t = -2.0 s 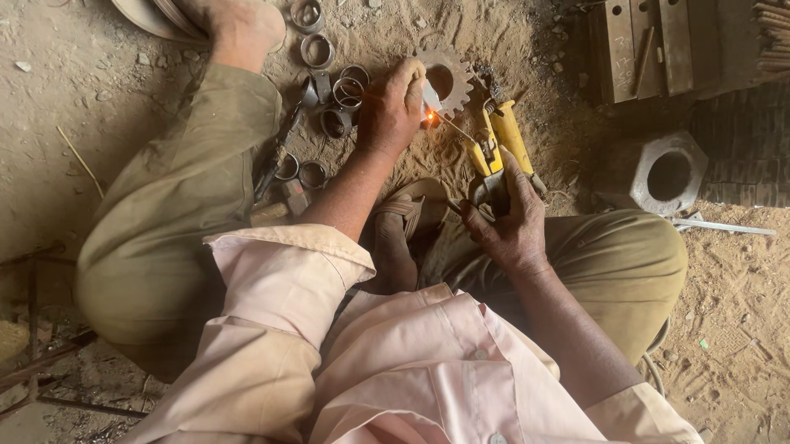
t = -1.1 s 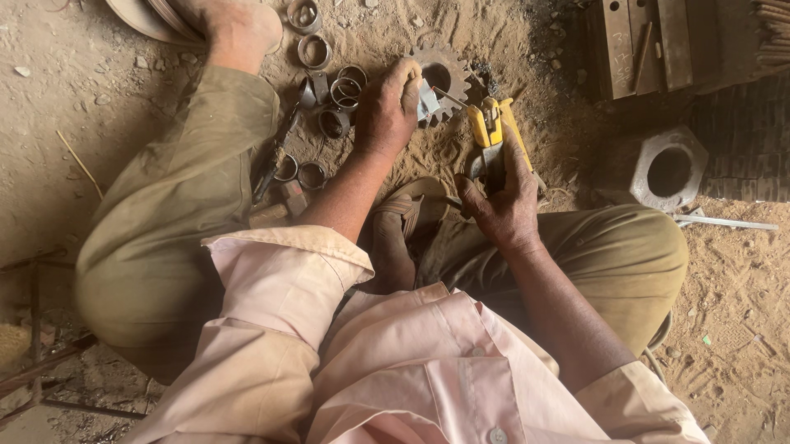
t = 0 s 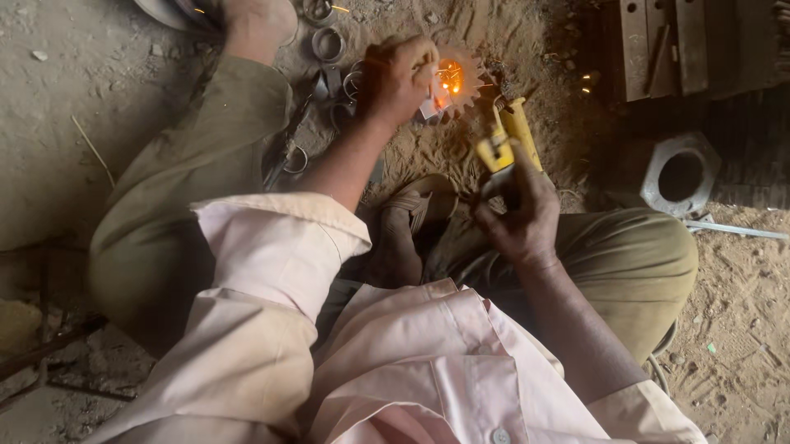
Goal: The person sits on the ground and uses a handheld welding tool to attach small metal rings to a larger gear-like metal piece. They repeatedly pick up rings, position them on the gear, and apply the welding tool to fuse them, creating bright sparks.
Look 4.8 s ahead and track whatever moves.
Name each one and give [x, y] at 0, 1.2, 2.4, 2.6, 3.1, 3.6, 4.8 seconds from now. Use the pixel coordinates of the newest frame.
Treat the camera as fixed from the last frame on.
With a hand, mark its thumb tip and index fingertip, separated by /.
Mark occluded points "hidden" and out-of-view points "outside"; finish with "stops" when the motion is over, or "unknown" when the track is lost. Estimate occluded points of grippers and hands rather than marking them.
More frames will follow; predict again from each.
yellow welding electrode holder: [497, 163] [438, 166] [468, 101] [468, 101] [468, 101] [572, 124] [567, 130]
small square metal plate: [432, 101] hidden [427, 101] [428, 99] [431, 93] [435, 88] outside
left hand: [433, 62]/[429, 57] [429, 64]/[426, 48] [407, 96]/[403, 88] [408, 97]/[407, 90] [410, 93]/[407, 93] [425, 101]/[425, 97] [326, 22]/[311, 6]
right hand: [477, 202]/[512, 135] [447, 204]/[452, 152] [452, 151]/[487, 89] [450, 153]/[486, 88] [449, 156]/[480, 90] [529, 170]/[574, 116] [530, 165]/[561, 130]

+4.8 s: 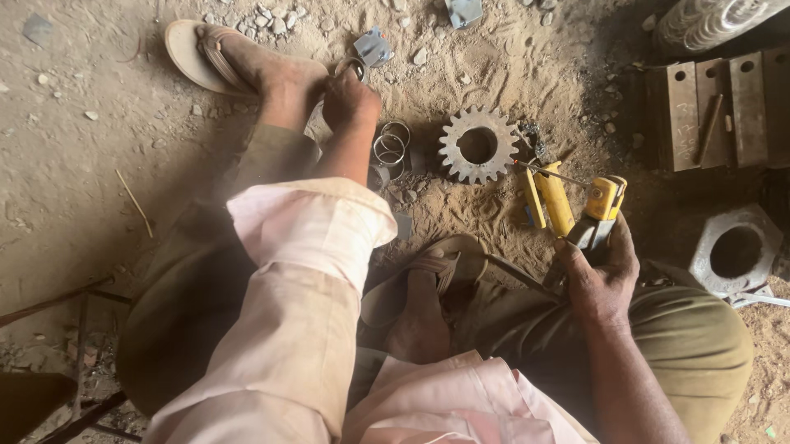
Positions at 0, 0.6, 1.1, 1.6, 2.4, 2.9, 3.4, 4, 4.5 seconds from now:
yellow welding electrode holder: [600, 210] [616, 204] [635, 204] [633, 207] [630, 206] [630, 206] [628, 208] [620, 207] [621, 207]
small square metal plate: hidden hidden hidden hidden hidden [391, 226] [433, 169] [449, 165] [449, 165]
small metal ring: [354, 72] [394, 118] [431, 162] [436, 168] [446, 159] [446, 159] [446, 159] hidden hidden
left hand: [362, 86]/[349, 71] [439, 162]/[433, 164] [428, 183]/[419, 161] [443, 185]/[435, 161] [428, 183]/[420, 148] [369, 227]/[384, 194] [435, 182]/[421, 155] [450, 182]/[434, 129] [444, 191]/[420, 132]
right hand: [562, 242]/[593, 208] [572, 239]/[608, 203] [590, 238]/[624, 203] [586, 232]/[616, 205] [584, 237]/[613, 205] [586, 238]/[607, 214] [584, 236]/[603, 213] [579, 238]/[604, 206] [579, 240]/[606, 207]

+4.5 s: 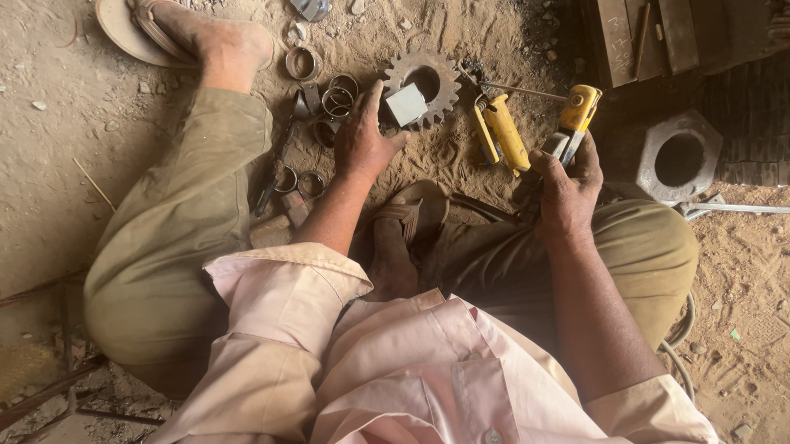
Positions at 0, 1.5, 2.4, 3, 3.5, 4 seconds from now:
yellow welding electrode holder: [574, 120] [520, 125] [522, 124] stops
left hand: [409, 136]/[376, 78] [370, 71]/[374, 53] [403, 129]/[386, 95] [403, 128]/[386, 91] [404, 127]/[386, 91] [350, 72]/[353, 64]
right hand: [538, 159]/[562, 123] [489, 172]/[535, 120] [490, 168]/[530, 117] stops

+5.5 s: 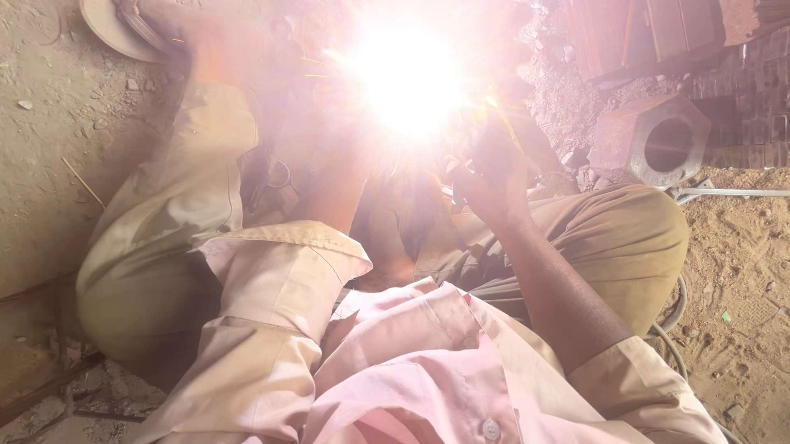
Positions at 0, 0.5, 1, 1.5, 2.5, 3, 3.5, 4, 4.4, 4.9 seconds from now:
yellow welding electrode holder: hidden [472, 114] [468, 131] [460, 133] [400, 172] [397, 169] [396, 167] [471, 120] [444, 84] [431, 83]
left hand: [390, 61]/[391, 52] [389, 61]/[389, 54] [389, 61]/[388, 56] [390, 61]/[389, 56] [397, 54]/[394, 52] [391, 59]/[386, 54] [390, 59]/[386, 58] [385, 56]/[383, 58] [378, 61]/[376, 64] [361, 87]/[358, 75]
right hand: [450, 160]/[461, 115] [452, 160]/[473, 101] [452, 177]/[487, 119] [448, 185]/[468, 124] [425, 205]/[410, 153] [423, 199]/[411, 152] [419, 188]/[407, 153] [448, 166]/[491, 101] [427, 138]/[458, 73] [417, 135]/[435, 83]

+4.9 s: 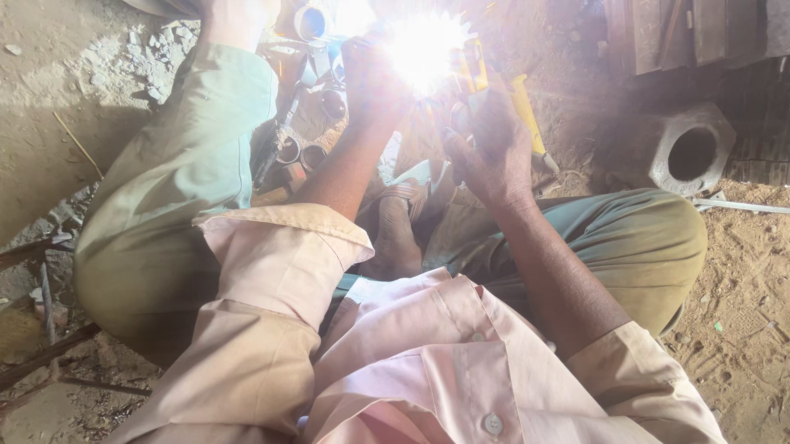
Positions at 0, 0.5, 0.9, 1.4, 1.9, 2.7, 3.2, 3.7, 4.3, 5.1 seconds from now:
yellow welding electrode holder: [472, 74] [543, 90] [605, 104] [606, 118] [604, 109] [605, 108] [612, 108] [617, 109] [609, 106] [609, 104]
small square metal plate: [376, 162] [376, 162] [376, 162] [376, 162] [376, 162] [376, 162] [376, 162] [399, 128] [430, 81] [433, 81]
small metal ring: [360, 71] [360, 71] [360, 71] [360, 71] [361, 74] [441, 78] [437, 84] stops
left hand: [389, 71]/[386, 57] [411, 48]/[410, 42] [418, 72]/[427, 71] outside [364, 81]/[335, 54] [433, 104]/[428, 62] [318, 104]/[313, 92] [363, 166]/[369, 129] [441, 103]/[420, 64] [428, 116]/[408, 66]
right hand: [449, 127]/[476, 74] [461, 136]/[499, 71] [547, 150]/[610, 95] [559, 158]/[597, 113] [558, 153]/[590, 113] [561, 147]/[600, 108] [564, 146]/[603, 108] [569, 145]/[598, 114] [563, 145]/[597, 106] [564, 145]/[593, 110]

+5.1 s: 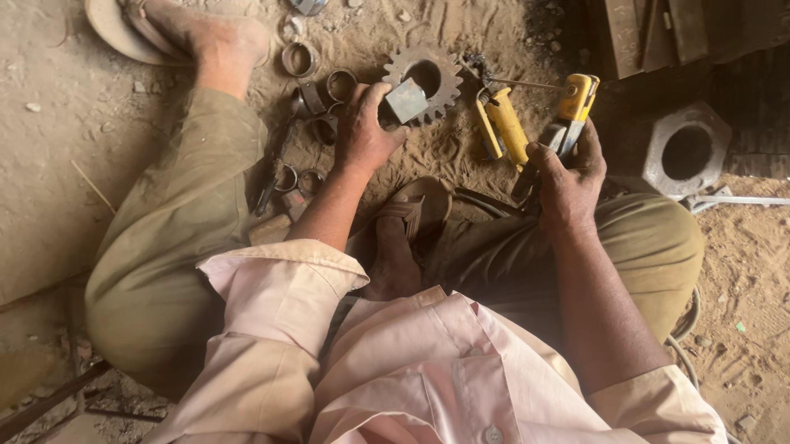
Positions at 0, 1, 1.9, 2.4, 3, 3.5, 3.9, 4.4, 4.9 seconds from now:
yellow welding electrode holder: [573, 109] [570, 108] [491, 106] [472, 111] [486, 108] [498, 106] [433, 158] [404, 167] [403, 166]
left hand: [410, 132]/[386, 88] [407, 128]/[390, 93] [396, 74]/[399, 75] [400, 70]/[402, 69] [404, 73]/[404, 68] [395, 65]/[399, 67] [400, 61]/[402, 69] [403, 62]/[402, 65] [402, 67]/[398, 59]
right hand: [535, 150]/[559, 115] [532, 151]/[556, 114] [465, 157]/[509, 97] [448, 161]/[484, 98] [456, 162]/[478, 124] [466, 157]/[514, 99] [441, 192]/[444, 138] [424, 201]/[414, 152] [423, 200]/[415, 152]

